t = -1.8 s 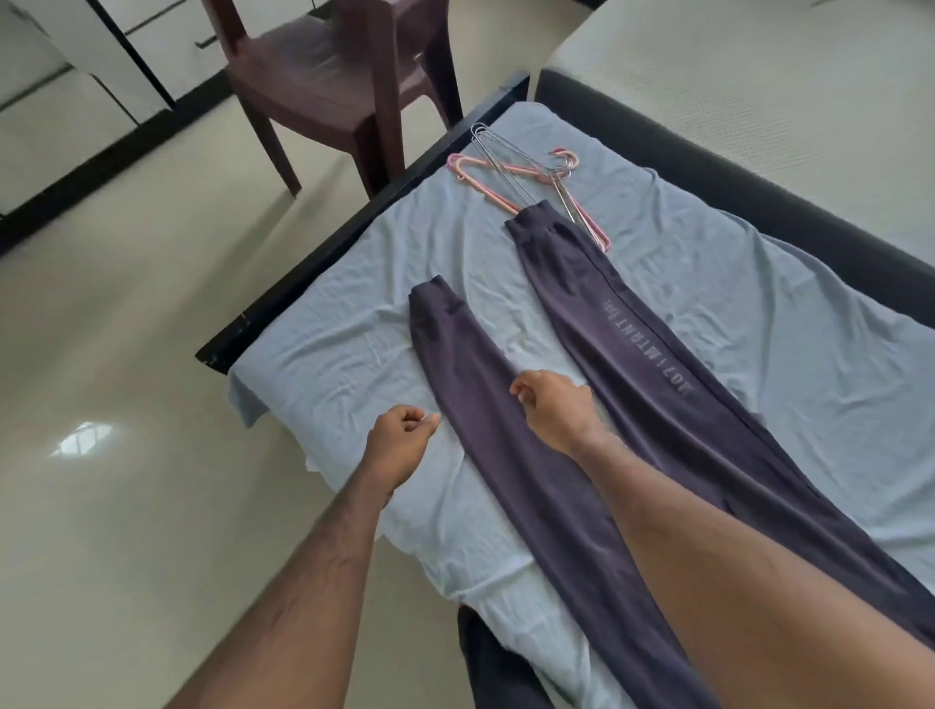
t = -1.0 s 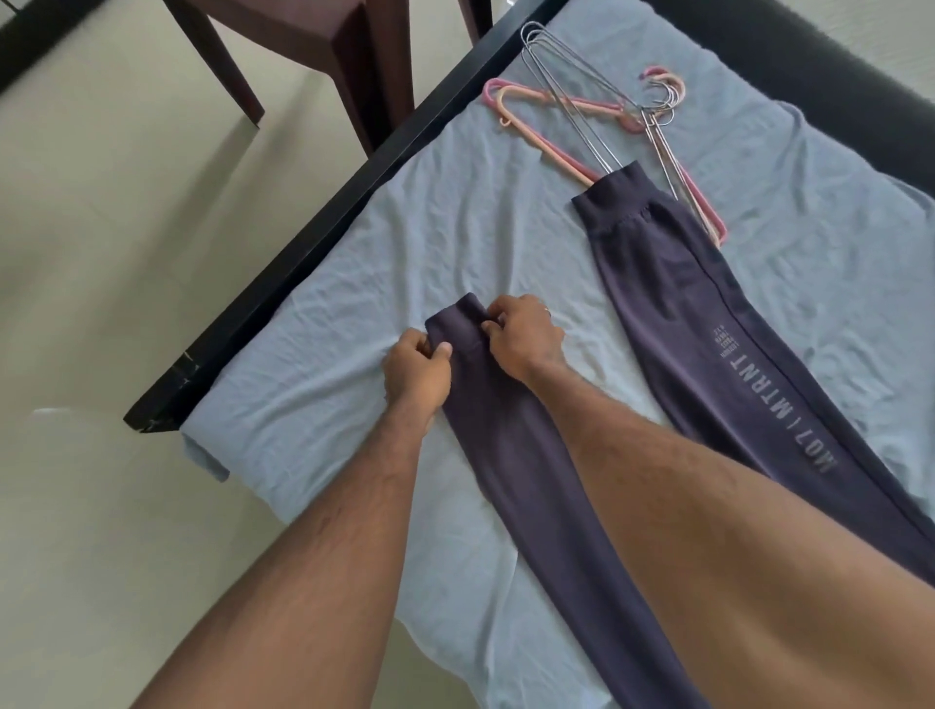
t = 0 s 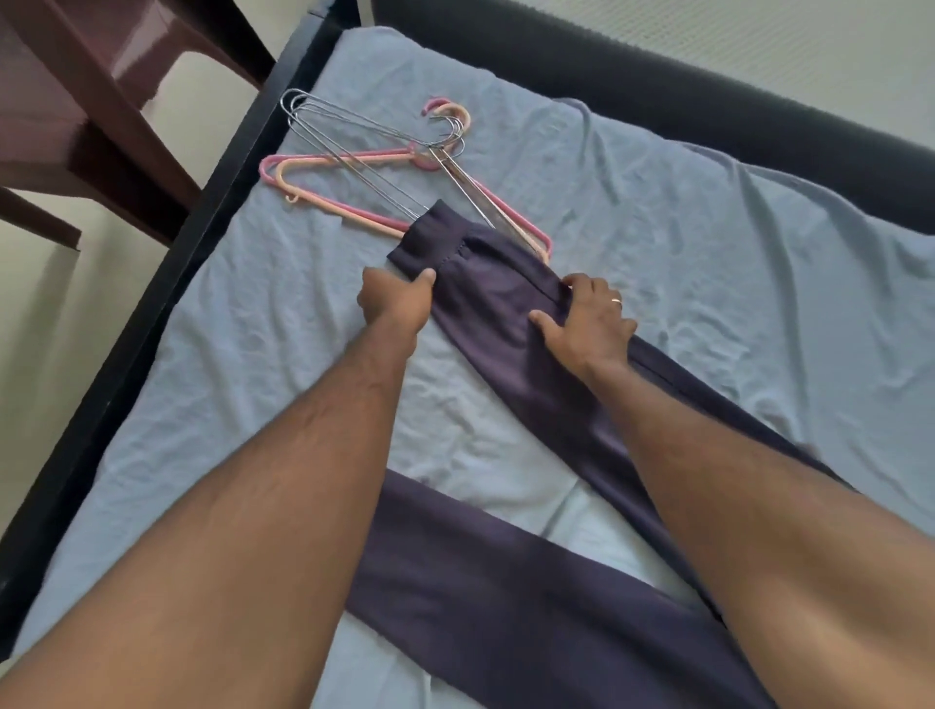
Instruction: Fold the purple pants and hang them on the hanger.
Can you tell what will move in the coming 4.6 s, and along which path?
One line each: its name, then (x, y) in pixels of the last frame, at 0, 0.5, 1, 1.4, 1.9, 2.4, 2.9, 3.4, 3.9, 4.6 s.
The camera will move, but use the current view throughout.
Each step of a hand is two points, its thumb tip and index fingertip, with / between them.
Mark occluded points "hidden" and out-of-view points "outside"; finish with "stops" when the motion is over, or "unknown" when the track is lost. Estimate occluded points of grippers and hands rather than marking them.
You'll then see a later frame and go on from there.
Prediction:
purple jogger pants: (614, 621) (683, 536) (697, 531) (719, 558) outside (706, 683) (689, 697) outside outside outside
left hand: (437, 264)/(399, 279) (446, 261)/(449, 227) (473, 252)/(503, 228) (450, 248)/(461, 242) (306, 392)/(315, 410) (188, 544)/(221, 551) (359, 661)/(369, 638) outside outside/(801, 686) outside
right hand: (537, 311)/(566, 290) (584, 308)/(601, 303) (619, 359)/(641, 350) (629, 372)/(644, 354) (631, 565)/(632, 560) outside/(557, 700) outside outside/(808, 701) outside outside

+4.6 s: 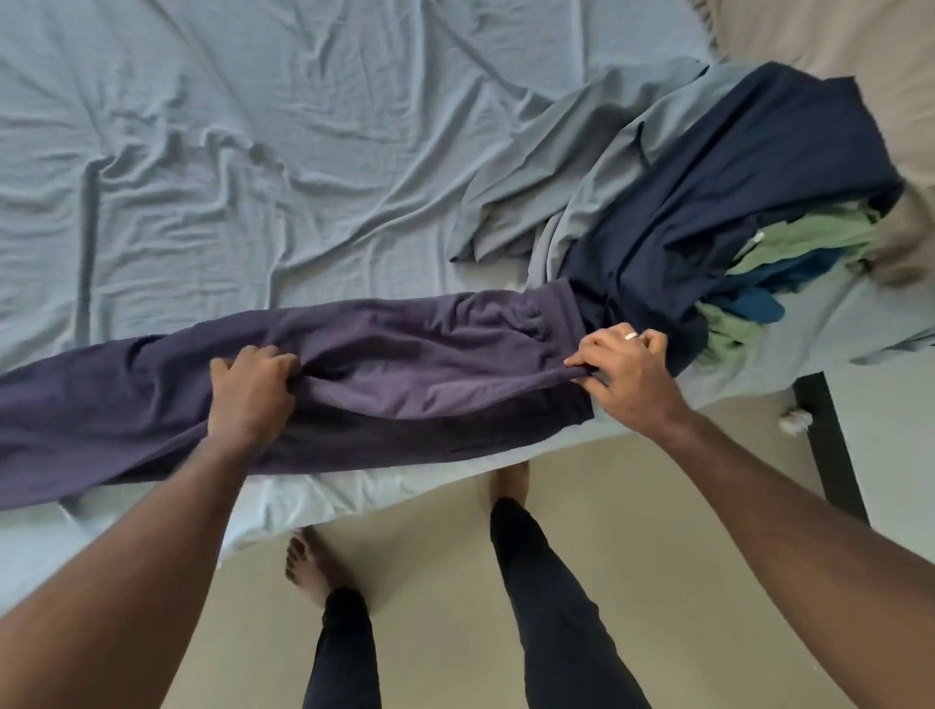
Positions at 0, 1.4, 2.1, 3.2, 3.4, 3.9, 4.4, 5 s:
purple jogger pants: (314, 395) (263, 403) (218, 416) (45, 373) (65, 389) (213, 405) (326, 393) (414, 384)
left hand: (271, 395)/(288, 382) (390, 457)/(377, 442) (185, 450)/(174, 449) outside outside outside (167, 446)/(163, 415) (378, 423)/(386, 383)
right hand: (579, 377)/(573, 366) (547, 395)/(589, 366) (270, 410)/(250, 375) outside outside outside (272, 370)/(290, 363) (565, 356)/(564, 351)

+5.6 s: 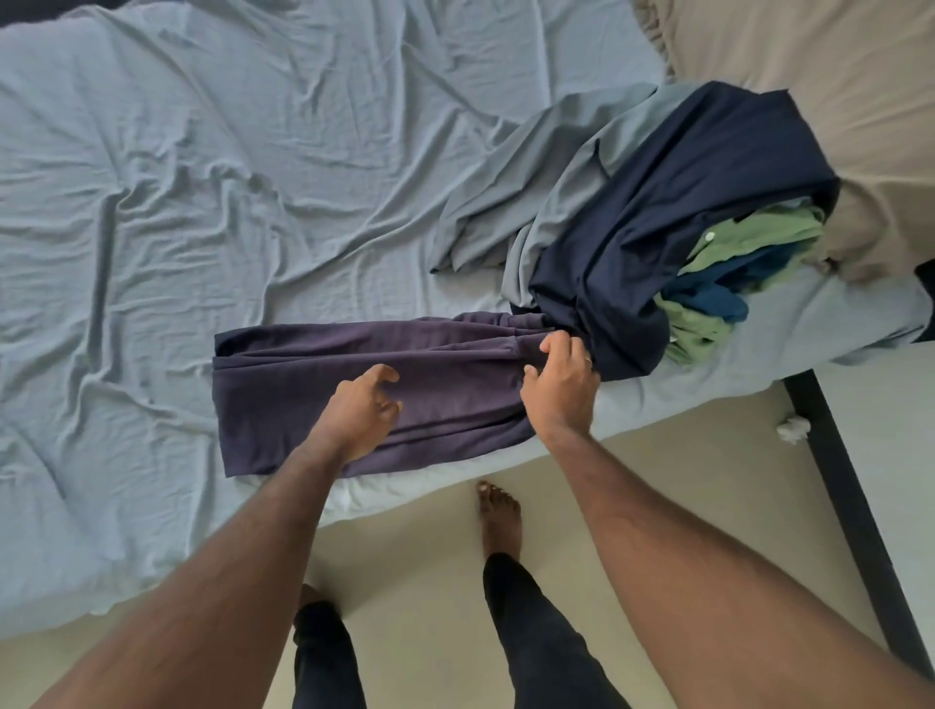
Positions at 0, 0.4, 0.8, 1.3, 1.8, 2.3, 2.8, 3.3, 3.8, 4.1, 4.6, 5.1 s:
purple jogger pants: (409, 395) (360, 409) (360, 409) (360, 409) (360, 409) (360, 409) (360, 409) (360, 409) (360, 409) (360, 409) (431, 385) (412, 373)
silver wire hanger: hidden hidden hidden hidden hidden outside outside outside outside (6, 453) (113, 410) (136, 410)
left hand: (393, 401)/(397, 378) (282, 394)/(288, 385) outside outside outside outside outside outside outside outside (81, 394)/(109, 393) (105, 395)/(142, 402)
right hand: (527, 373)/(543, 352) (394, 364)/(390, 347) (54, 388)/(35, 378) outside outside outside outside outside outside (207, 398)/(220, 393) (188, 409)/(248, 373) (195, 391)/(202, 378)

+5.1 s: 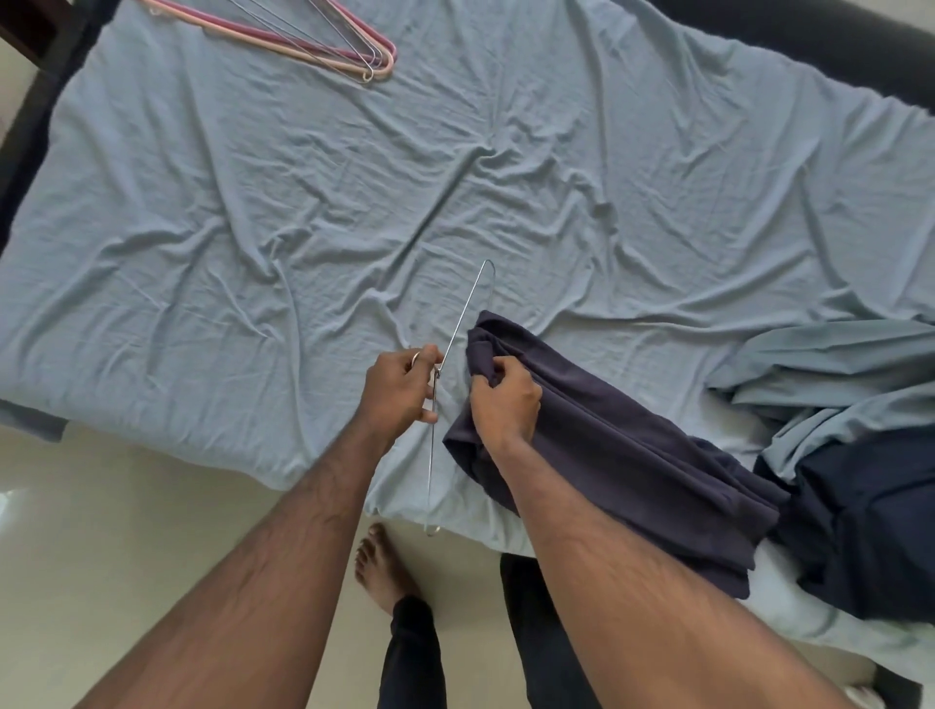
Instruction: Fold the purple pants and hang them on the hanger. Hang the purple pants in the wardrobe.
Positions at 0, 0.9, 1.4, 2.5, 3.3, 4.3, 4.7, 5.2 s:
purple jogger pants: (614, 453) (551, 435) (518, 423) (495, 407) hidden hidden hidden hidden
silver wire hanger: (441, 373) (500, 390) (572, 430) (563, 411) hidden hidden hidden hidden
left hand: (432, 347)/(444, 365) (401, 394)/(386, 400) (393, 402)/(377, 398) (436, 450)/(433, 461) unknown
right hand: (479, 378)/(483, 366) (498, 403)/(497, 401) (569, 449)/(574, 446) (562, 381)/(571, 413) unknown

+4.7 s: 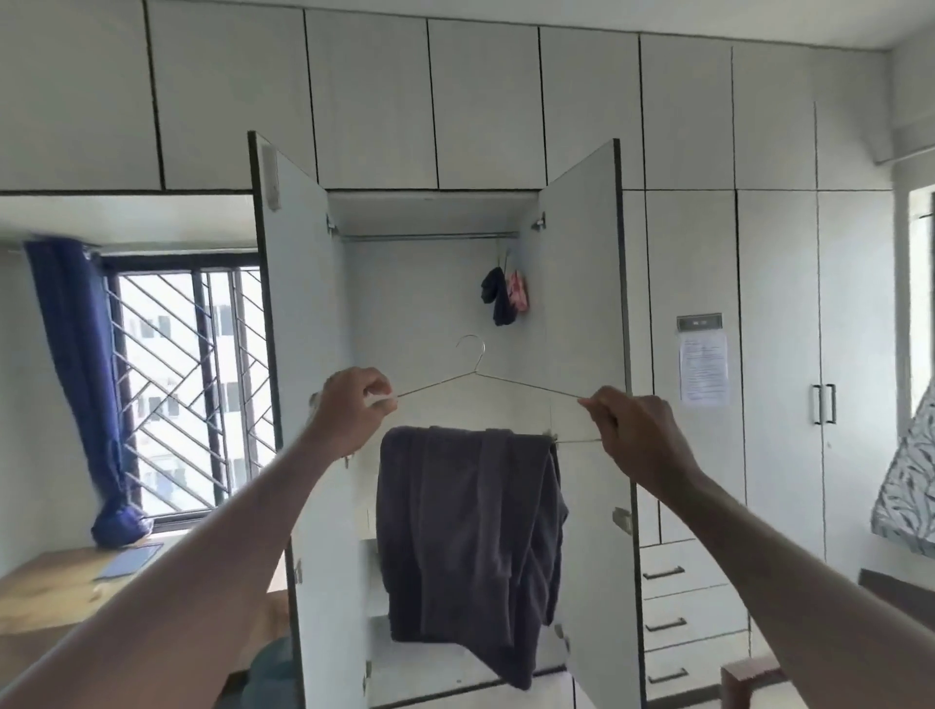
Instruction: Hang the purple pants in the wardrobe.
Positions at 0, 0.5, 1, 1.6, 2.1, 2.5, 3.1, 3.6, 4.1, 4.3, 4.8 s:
purple jogger pants: (470, 541) (464, 427) (448, 379) (455, 338) (447, 307) (460, 291) (471, 292) stops
silver wire hanger: (476, 383) (454, 341) (447, 318) (453, 292) (448, 267) (457, 255) (467, 257) (471, 260) (471, 260) (471, 260) hidden
left hand: (395, 403)/(390, 395) (399, 378)/(402, 384) (421, 359)/(421, 363) (432, 318)/(433, 322) (435, 295)/(434, 300) (445, 286)/(445, 289) (454, 288)/(454, 290) (455, 292)/(453, 295) (463, 308)/(459, 309) (471, 318)/(467, 319) (510, 394)/(505, 395)
right hand: (585, 397)/(602, 421) (509, 341)/(524, 360) (483, 320)/(492, 333) (478, 292)/(486, 297) (466, 264)/(473, 268) (476, 249)/(478, 250) (487, 249)/(489, 249) (487, 252)/(491, 254) (492, 279)/(498, 280) (500, 299)/(507, 299) (537, 385)/(540, 391)

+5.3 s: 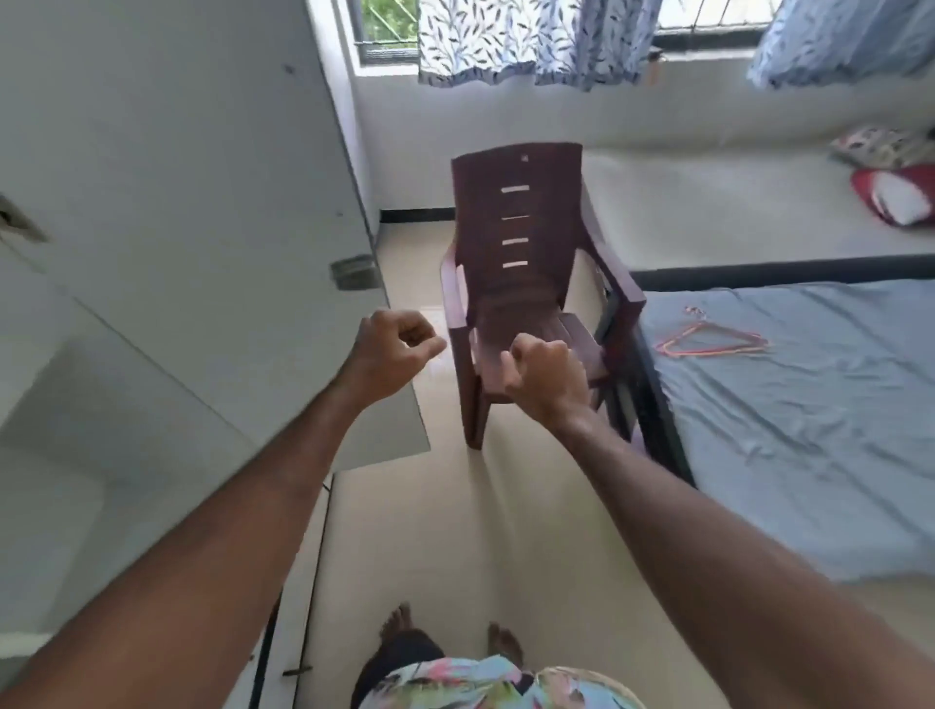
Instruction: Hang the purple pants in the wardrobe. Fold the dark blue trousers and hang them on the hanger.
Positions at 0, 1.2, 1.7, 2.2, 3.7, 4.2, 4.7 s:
left hand: (439, 346)/(430, 354) outside outside outside outside outside outside
right hand: (507, 353)/(516, 368) outside outside outside outside outside outside

